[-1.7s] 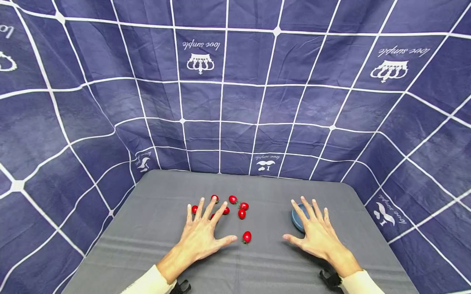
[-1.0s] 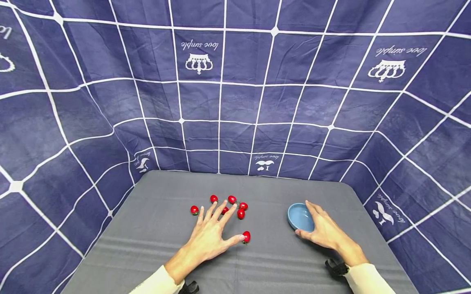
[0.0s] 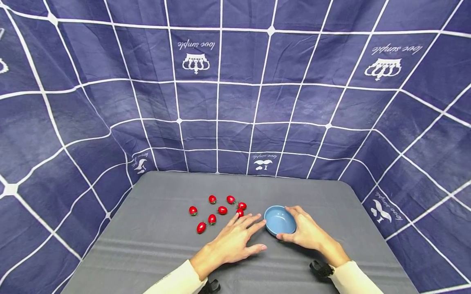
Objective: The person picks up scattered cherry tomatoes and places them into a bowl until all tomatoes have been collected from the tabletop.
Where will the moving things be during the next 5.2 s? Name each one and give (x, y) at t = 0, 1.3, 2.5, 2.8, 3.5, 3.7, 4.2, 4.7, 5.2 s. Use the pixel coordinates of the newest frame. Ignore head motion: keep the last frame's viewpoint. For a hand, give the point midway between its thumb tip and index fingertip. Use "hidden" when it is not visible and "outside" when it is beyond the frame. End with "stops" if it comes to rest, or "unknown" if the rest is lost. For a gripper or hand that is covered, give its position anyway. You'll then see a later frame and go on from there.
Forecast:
small blue bowl: (280, 221) (265, 224) stops
red cherry tomato: (245, 237) (245, 237) (246, 234) (246, 233) (249, 216) (253, 213) (259, 213) (271, 224) (271, 224)
left hand: (264, 237) (251, 241) (244, 241) (243, 238) (249, 220) (253, 217) (258, 218) (255, 216) (239, 214)
right hand: (279, 224) (265, 228) stops

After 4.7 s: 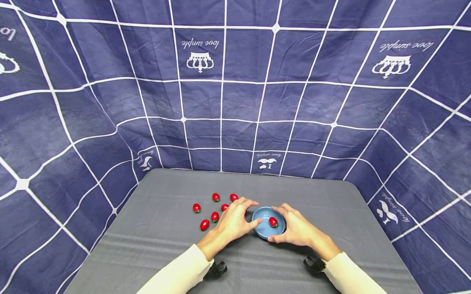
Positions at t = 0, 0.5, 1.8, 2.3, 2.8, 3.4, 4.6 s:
red cherry tomato: (197, 207) (197, 207) (197, 207) (197, 208) (199, 205) (213, 202) (254, 206)
left hand: (258, 215) (242, 213) (199, 208) (197, 212) (199, 209) (213, 205) (256, 209)

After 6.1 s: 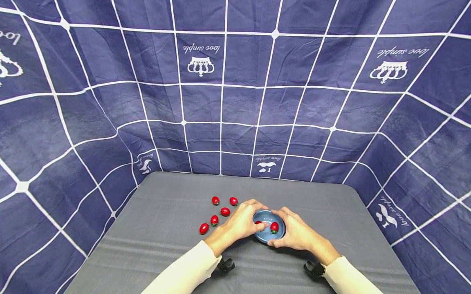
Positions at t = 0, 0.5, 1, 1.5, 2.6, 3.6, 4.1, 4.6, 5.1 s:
red cherry tomato: (204, 229) (204, 229) (204, 229) (204, 229) (204, 229) (204, 226) (204, 226) (207, 224) (211, 220)
left hand: (266, 220) (263, 220) (255, 218) (241, 219) (213, 227) (203, 232) (203, 232) (204, 229) (209, 225)

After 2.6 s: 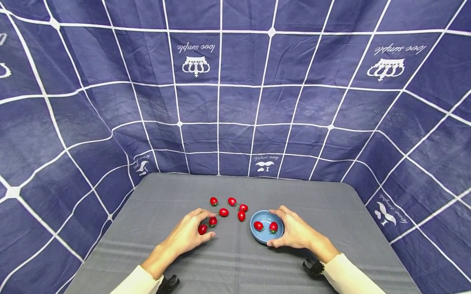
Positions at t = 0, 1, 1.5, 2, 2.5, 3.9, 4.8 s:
red cherry tomato: (202, 229) (202, 228) (202, 228) (205, 226) (209, 222) (238, 216) (256, 213)
left hand: (211, 228) (201, 233) (201, 233) (202, 231) (207, 227) (237, 220) (256, 216)

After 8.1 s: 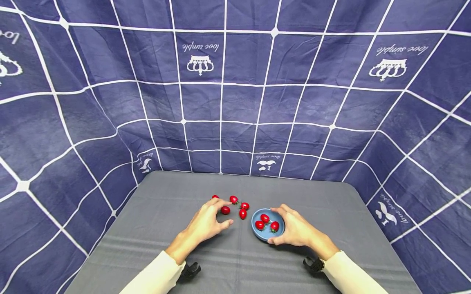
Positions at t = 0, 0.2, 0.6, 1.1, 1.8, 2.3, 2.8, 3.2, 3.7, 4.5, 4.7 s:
red cherry tomato: (208, 217) (208, 217) (208, 217) (208, 217) (208, 219) (210, 218) (217, 217) (226, 215) (238, 213) (253, 212) (257, 214)
left hand: (229, 216) (223, 216) (216, 219) (209, 223) (207, 224) (209, 222) (216, 221) (226, 219) (240, 217) (255, 217) (259, 218)

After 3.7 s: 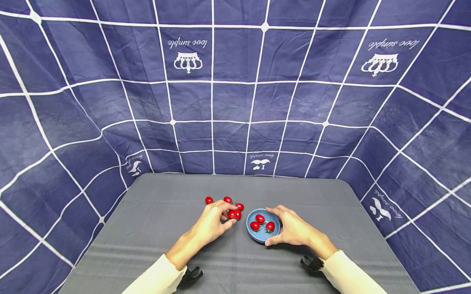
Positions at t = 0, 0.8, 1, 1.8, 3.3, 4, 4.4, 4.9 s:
red cherry tomato: (232, 215) (247, 214) (251, 215) (263, 220) (267, 234) stops
left hand: (233, 219) (249, 218) (253, 219) (266, 223) (248, 217) (231, 216) (226, 218) (222, 218)

